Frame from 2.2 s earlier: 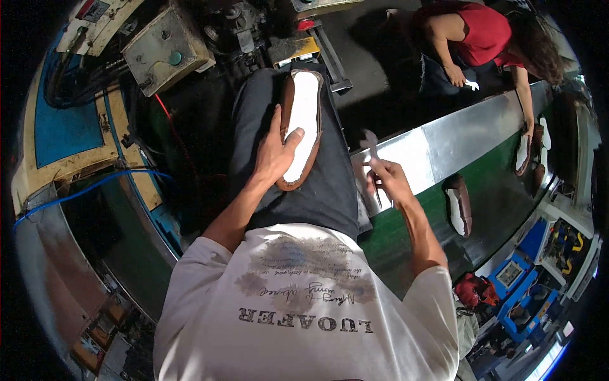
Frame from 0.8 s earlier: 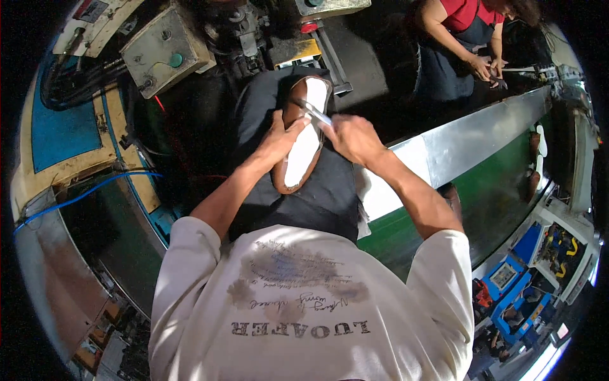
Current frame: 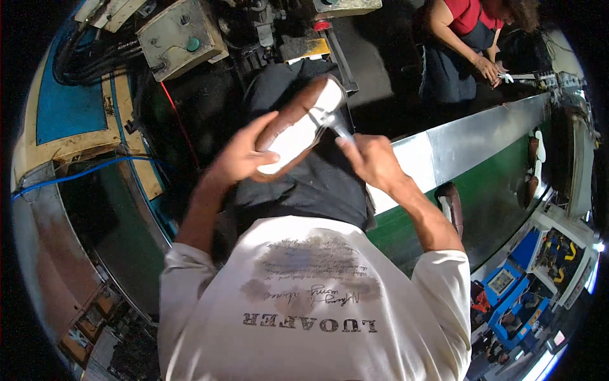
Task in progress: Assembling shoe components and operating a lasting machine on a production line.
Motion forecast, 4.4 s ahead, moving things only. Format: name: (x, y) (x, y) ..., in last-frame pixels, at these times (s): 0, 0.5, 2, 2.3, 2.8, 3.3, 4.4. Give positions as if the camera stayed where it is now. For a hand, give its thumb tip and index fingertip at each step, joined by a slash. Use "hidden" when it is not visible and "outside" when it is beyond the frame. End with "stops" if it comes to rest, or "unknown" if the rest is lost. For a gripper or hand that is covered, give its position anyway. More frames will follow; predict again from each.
tan leather shoe with white insole: (299, 128) (323, 112) (315, 111) (314, 109) (304, 128) (265, 119) outside
dark brown shoe with white insole: hidden hidden hidden hidden hidden outside (182, 62)
metal lasting pliers: (336, 126) (360, 139) (332, 99) (344, 124) (391, 197) stops
left hand: (277, 156)/(274, 114) (328, 126)/(316, 88) (314, 127)/(298, 102) (310, 124)/(301, 101) (284, 132)/(303, 112) (230, 101)/(233, 96) (131, 68)/(192, 43)
right hand: (341, 145)/(357, 155) (366, 156)/(367, 148) (350, 116)/(357, 107) (361, 144)/(367, 133) (368, 167)/(375, 134) (303, 166)/(266, 141) outside

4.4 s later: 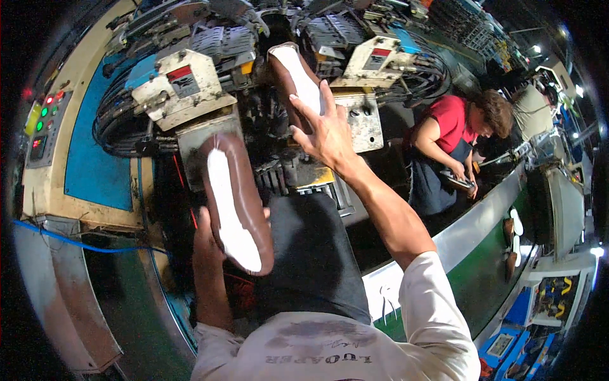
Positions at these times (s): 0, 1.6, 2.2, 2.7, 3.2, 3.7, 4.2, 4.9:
tan leather shoe with white insole: (298, 88) hidden hidden (279, 56) stops
dark brown shoe with white insole: (235, 204) (258, 210) (273, 234) (120, 266) hidden hidden hidden hidden
dark brown shoe with white insole: hidden hidden hidden hidden (407, 320) (403, 320) (397, 277) (355, 292)
left hand: (201, 206)/(246, 191) (245, 206)/(258, 197) (274, 259)/(264, 235) (141, 270)/(124, 264) (306, 231)/(308, 223) (348, 243)/(350, 238) (414, 255)/(411, 230) (327, 225)/(329, 220)
right hand: (299, 133)/(295, 99) (270, 165)/(281, 124) (287, 264)/(292, 236) (338, 261)/(333, 254) (420, 330)/(433, 325) (399, 327)/(416, 323) (390, 288)/(399, 276) (319, 253)/(336, 224)

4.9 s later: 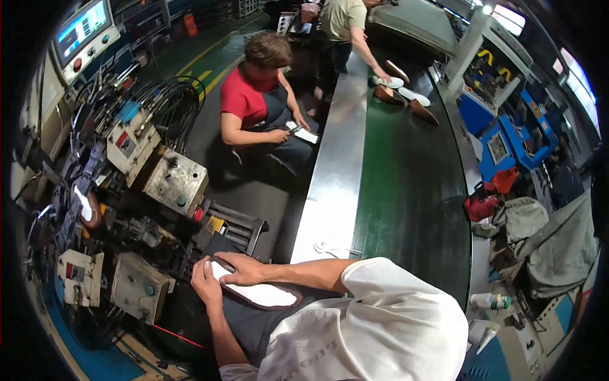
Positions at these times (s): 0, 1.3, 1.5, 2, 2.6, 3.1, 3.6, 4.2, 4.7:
tan leather shoe with white insole: (88, 206) (88, 206) (88, 206) (112, 247) (153, 323) (154, 306) (150, 283) (174, 303) outside
dark brown shoe with white insole: (255, 286) (240, 265) (248, 241) (114, 218) (103, 232) (89, 214) hidden hidden (86, 209)
left hand: (206, 263)/(207, 257) (166, 273)/(169, 264) (115, 256)/(119, 253) (106, 261)/(106, 248) (165, 343)/(163, 323) (166, 325)/(167, 308) (159, 300)/(161, 288) (188, 313)/(171, 303) outside
right hand: (223, 283)/(217, 254) (278, 291)/(255, 283) (275, 265)/(256, 250) (158, 241)/(133, 228) (136, 246)/(112, 238) (108, 228)/(91, 217) (88, 212)/(82, 204) (185, 287)/(185, 292) (224, 286)/(222, 286)

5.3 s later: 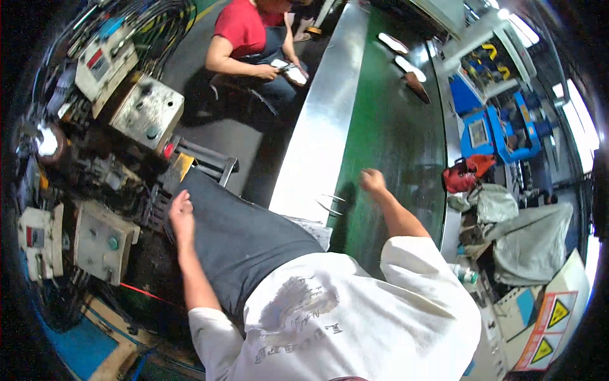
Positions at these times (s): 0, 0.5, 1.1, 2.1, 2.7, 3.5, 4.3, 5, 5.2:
dark brown shoe with white insole: (50, 143) (50, 143) (50, 143) (50, 143) (50, 143) (110, 182) (206, 233) stops
metal lasting pliers: (326, 203) (326, 203) (326, 203) (330, 193) (333, 191) (254, 188) (209, 195) (204, 188) (200, 192)
left hand: (184, 205)/(182, 196) (195, 208)/(193, 199) (204, 205)/(205, 198) (181, 209)/(181, 203) (89, 210)/(89, 204) (109, 180)/(104, 170) (238, 245)/(209, 231) stops
right hand: (358, 179)/(357, 179) (379, 253)/(386, 262) (386, 228)/(395, 226) (329, 198)/(335, 185) (336, 192)/(334, 191) (265, 203)/(261, 201) (231, 191)/(230, 187) (224, 191)/(223, 182) (220, 188)/(221, 179)

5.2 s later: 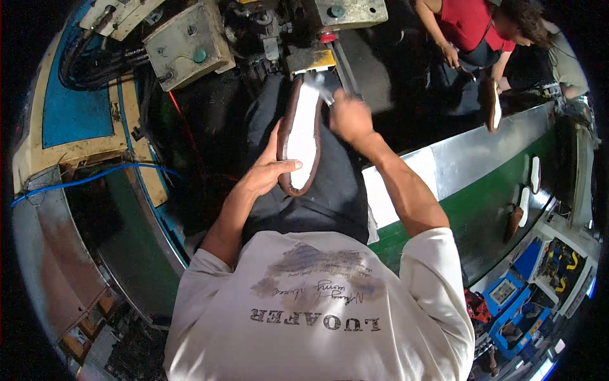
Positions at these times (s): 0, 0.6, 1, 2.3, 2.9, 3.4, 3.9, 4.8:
dark brown shoe with white insole: (301, 135) (236, 158) (147, 220) hidden hidden hidden hidden hidden
brown leather shoe with white insole: (494, 105) (494, 105) (494, 105) (458, 194) (444, 223) (372, 166) (312, 184) (323, 164)
metal lasting pliers: (324, 91) (333, 127) (358, 121) (395, 185) stops
left hand: (300, 166)/(284, 122) (269, 170)/(271, 130) (161, 208)/(141, 204) (268, 105)/(266, 96) (369, 133)/(373, 126) (351, 75)/(363, 81) (229, 100)/(231, 97) (240, 91)/(242, 94)
right hand: (337, 104)/(346, 99) (337, 148)/(340, 138) (356, 133)/(357, 130) (452, 217)/(467, 213) (424, 230)/(427, 225) (357, 177)/(356, 151) (273, 192)/(273, 146) (288, 186)/(267, 159)

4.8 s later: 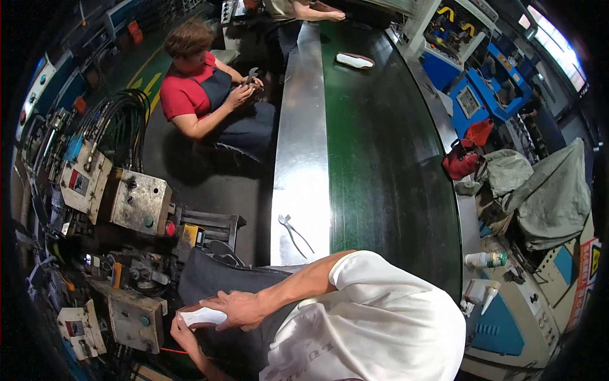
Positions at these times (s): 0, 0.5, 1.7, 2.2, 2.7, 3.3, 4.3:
brown leather shoe with white insole: (209, 316) (209, 317) (88, 256) (94, 262) (70, 247) (61, 247) (71, 255)
left hand: (178, 316)/(182, 314) (178, 318)/(182, 316) (191, 304)/(184, 299) (190, 304)/(186, 298) (190, 306)/(184, 299) (190, 304)/(186, 298) (107, 363)/(102, 361)
right hand: (247, 326)/(220, 331) (246, 326)/(219, 329) (112, 282)/(90, 273) (120, 293)/(92, 284) (86, 277)/(66, 265) (80, 281)/(62, 266) (193, 287)/(189, 276)

